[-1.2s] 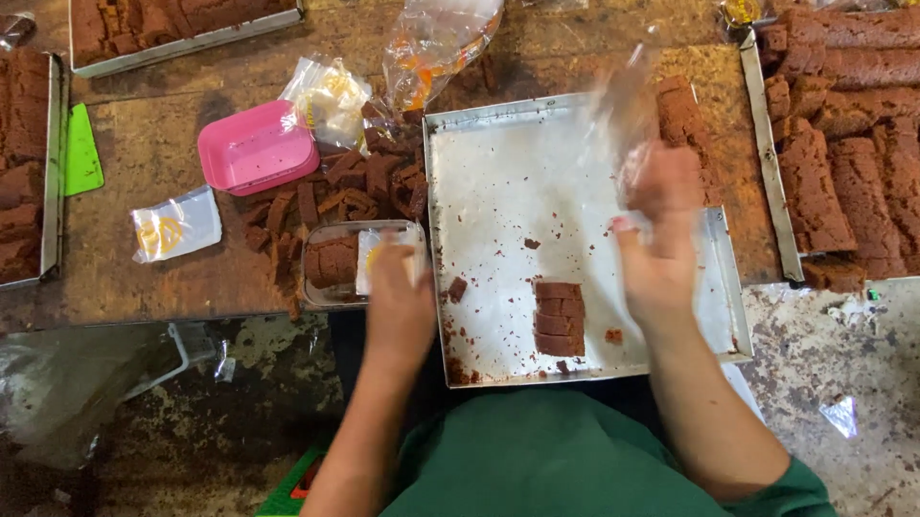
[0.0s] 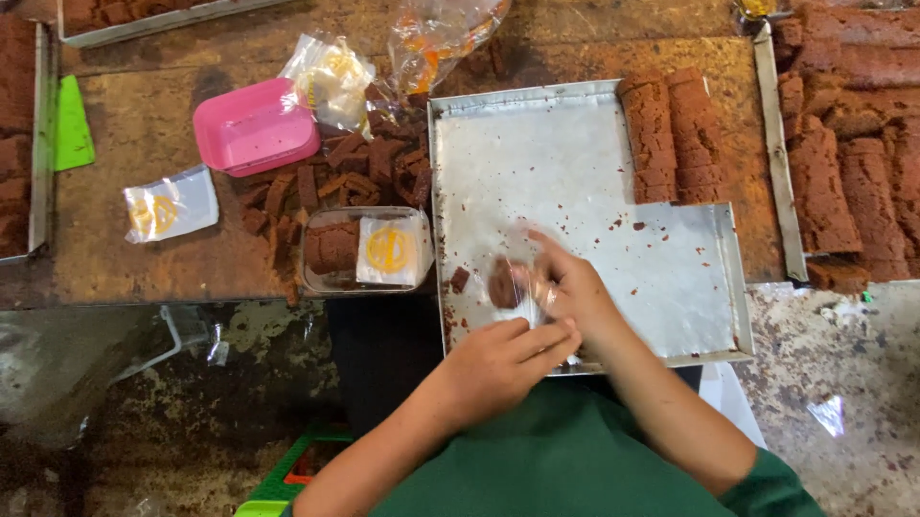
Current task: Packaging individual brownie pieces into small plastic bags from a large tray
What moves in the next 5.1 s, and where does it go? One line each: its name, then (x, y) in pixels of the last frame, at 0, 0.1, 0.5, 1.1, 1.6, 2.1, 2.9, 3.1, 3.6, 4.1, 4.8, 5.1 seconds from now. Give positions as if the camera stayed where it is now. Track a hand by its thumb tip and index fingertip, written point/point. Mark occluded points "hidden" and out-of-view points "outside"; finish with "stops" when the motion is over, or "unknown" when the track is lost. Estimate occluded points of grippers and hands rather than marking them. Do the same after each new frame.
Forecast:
brownie slice: (506, 283) (558, 259) hidden hidden hidden hidden hidden hidden hidden hidden hidden hidden
brownie slice: (562, 302) (562, 302) (559, 298) (521, 278) (652, 152) hidden hidden hidden hidden hidden hidden hidden
brownie slice: (562, 317) (562, 317) (562, 317) (562, 317) (562, 317) (574, 287) (552, 283) (677, 141) hidden hidden hidden hidden
brownie slice: (561, 337) (561, 337) (561, 337) (561, 337) (561, 337) (561, 337) (561, 337) (561, 337) (571, 293) (557, 277) (538, 255) (538, 255)
small clear plastic bag with yellow logo: (388, 250) (388, 250) (389, 246) (497, 239) (646, 134) hidden hidden hidden hidden hidden hidden hidden
small clear plastic bag with yellow logo: hidden hidden hidden (388, 254) (386, 250) (393, 254) (560, 288) (690, 113) hidden hidden hidden hidden
small clear plastic bag with yellow logo: hidden hidden hidden hidden hidden hidden (392, 254) (389, 252) (392, 249) (453, 250) (535, 251) (535, 251)
left hand: (546, 346)/(563, 337) (479, 298)/(490, 298) (403, 264)/(400, 264) (510, 291)/(530, 248) (429, 272)/(437, 256) (397, 278)/(402, 269) (554, 337)/(570, 320) (437, 274)/(447, 262) (401, 271)/(404, 258) (496, 287)/(511, 253) (531, 388)/(541, 326) (527, 386)/(535, 321)
right hand: (527, 279)/(530, 241) (593, 250)/(585, 236) (606, 318)/(546, 290) (533, 293)/(523, 291) (646, 236)/(636, 215) (595, 303)/(576, 280) (551, 295)/(551, 255) (696, 250)/(733, 214) (575, 317)/(590, 292) (506, 304)/(494, 280) (642, 193)/(636, 158) (608, 190)/(592, 198)

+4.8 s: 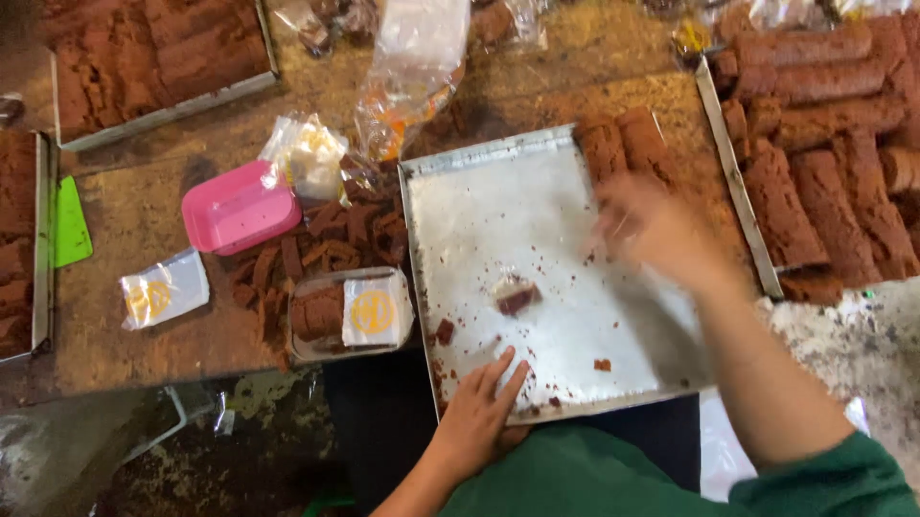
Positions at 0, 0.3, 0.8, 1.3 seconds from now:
left hand: (527, 427)/(528, 365) (523, 425)/(522, 359) (522, 422)/(517, 352) (519, 420)/(515, 350)
right hand: (601, 230)/(592, 197) (572, 227)/(560, 235) (518, 291)/(518, 303) (600, 128)/(624, 91)

